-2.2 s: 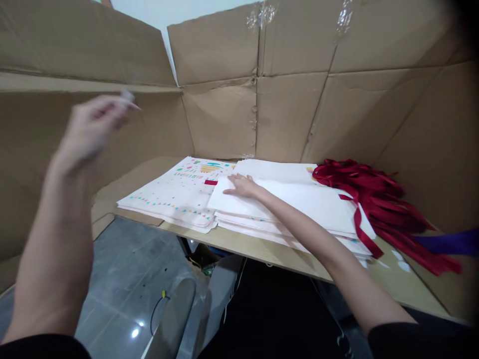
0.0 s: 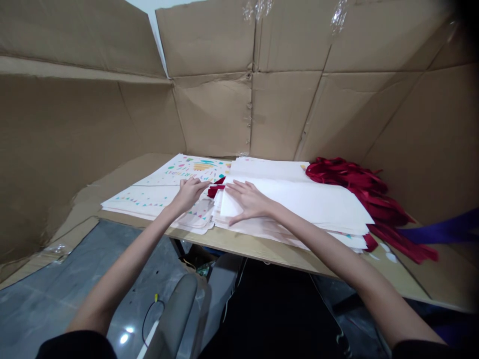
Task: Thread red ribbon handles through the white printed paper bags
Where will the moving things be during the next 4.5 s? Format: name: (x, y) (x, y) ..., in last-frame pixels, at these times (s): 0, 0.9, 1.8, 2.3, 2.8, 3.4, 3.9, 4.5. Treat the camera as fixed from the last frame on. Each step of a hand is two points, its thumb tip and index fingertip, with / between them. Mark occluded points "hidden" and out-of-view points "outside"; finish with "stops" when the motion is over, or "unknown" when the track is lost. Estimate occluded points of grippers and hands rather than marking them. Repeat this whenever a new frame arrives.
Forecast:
thin threading rod: (176, 185) (175, 186) (171, 187) (167, 188) (167, 188) (152, 189) (150, 185) (148, 187)
right hand: (228, 222)/(223, 190) (242, 193)/(254, 195) (233, 189)/(222, 188) unknown

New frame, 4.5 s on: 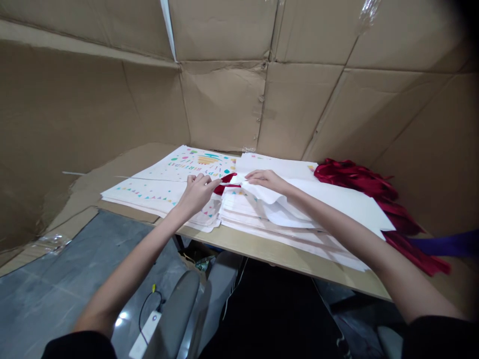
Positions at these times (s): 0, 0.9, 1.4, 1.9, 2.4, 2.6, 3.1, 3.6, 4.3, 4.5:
white printed paper bag: (311, 203) (316, 202) (330, 199) (333, 201) (327, 202) (324, 203) stops
thin threading rod: (153, 179) (195, 182) (209, 177) (210, 178) (211, 179) (211, 180) (211, 180) (172, 182) (138, 176) (137, 179)
red ribbon handle: (233, 185) (239, 182) (243, 180) (244, 180) (244, 182) (243, 182) (243, 183) (249, 183) stops
left hand: (210, 185)/(219, 184) (245, 186)/(247, 185) (244, 182)/(248, 185) (248, 183)/(249, 184) (245, 185)/(250, 186) (248, 185)/(250, 186) (249, 188)/(251, 185) (227, 181)/(231, 178) (235, 189)/(230, 192) (234, 190)/(231, 192)
right hand: (249, 182)/(245, 185) (253, 181)/(249, 185) (282, 194)/(271, 179) (291, 190)/(279, 188) (284, 191)/(277, 184) (279, 190)/(266, 176) (262, 196)/(258, 188) (263, 189)/(258, 192) (265, 189)/(260, 192) (267, 190)/(260, 192)

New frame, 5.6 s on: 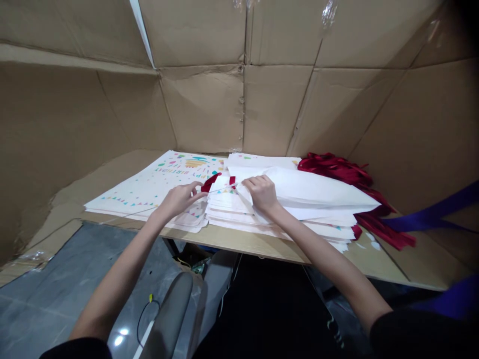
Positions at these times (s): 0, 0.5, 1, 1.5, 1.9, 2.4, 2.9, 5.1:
white printed paper bag: (303, 192) (305, 192) (305, 192) (304, 192) (303, 192) (302, 192) (303, 193) (272, 199)
thin threading rod: (156, 207) (152, 188) (151, 183) (148, 186) (151, 187) (147, 182) (156, 182) (201, 189)
left hand: (207, 193)/(206, 184) (186, 189)/(191, 189) (182, 188)/(188, 187) (185, 186)/(191, 187) (187, 189)/(191, 190) (185, 187)/(191, 190) (194, 184)/(199, 185) (198, 185)/(197, 189)
right hand: (247, 185)/(244, 187) (249, 185)/(245, 186) (250, 188)/(244, 187) (248, 192)/(242, 189) (246, 189)/(239, 186) (246, 190)/(239, 187) (244, 192)/(235, 186) (250, 205)/(251, 179)

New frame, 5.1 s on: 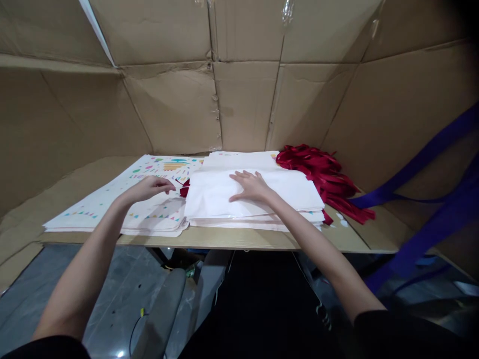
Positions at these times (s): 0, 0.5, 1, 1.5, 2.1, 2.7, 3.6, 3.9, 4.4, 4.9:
white printed paper bag: (251, 193) (249, 194) (243, 194) (242, 195) (228, 193) (227, 196) (227, 194) (229, 193) (225, 194) (221, 194)
thin threading rod: (178, 191) (168, 193) (171, 182) (169, 182) (171, 178) (169, 184) (171, 184) hidden hidden hidden
left hand: (174, 188)/(175, 193) (157, 192)/(159, 195) (163, 184)/(164, 187) (167, 185)/(167, 184) (169, 180)/(168, 178) (164, 184)/(163, 180) (178, 178)/(175, 185) (243, 184)/(242, 176) (288, 191)/(286, 177) (288, 195)/(286, 178)
right hand: (229, 202)/(229, 176) (227, 203)/(228, 176) (226, 203)/(227, 176) (223, 203)/(225, 176) (213, 200)/(219, 175) (225, 193)/(230, 176) (224, 192)/(229, 174) (267, 168)/(261, 169) (295, 184)/(292, 186) (294, 186)/(289, 189)

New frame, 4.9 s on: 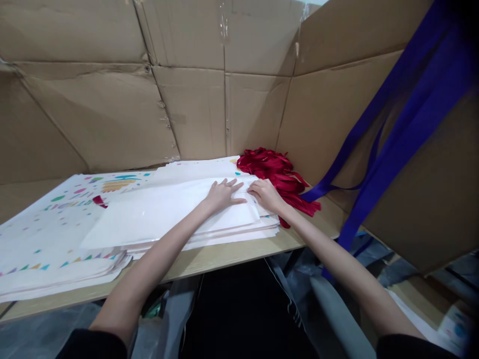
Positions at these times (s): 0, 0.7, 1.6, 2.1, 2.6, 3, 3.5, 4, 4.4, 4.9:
left hand: (246, 201)/(243, 183) (246, 203)/(241, 182) (246, 205)/(243, 181) (246, 206)/(242, 181) (248, 206)/(244, 180) (249, 208)/(245, 182) (249, 213)/(245, 181) unknown
right hand: (250, 191)/(247, 194) (252, 191)/(250, 194) (249, 189)/(251, 192) (252, 189)/(255, 191) (252, 188)/(255, 190) (259, 187)/(258, 190) (258, 187)/(256, 187) (252, 188)/(253, 190) (257, 188)/(255, 191) (259, 190)/(256, 192)

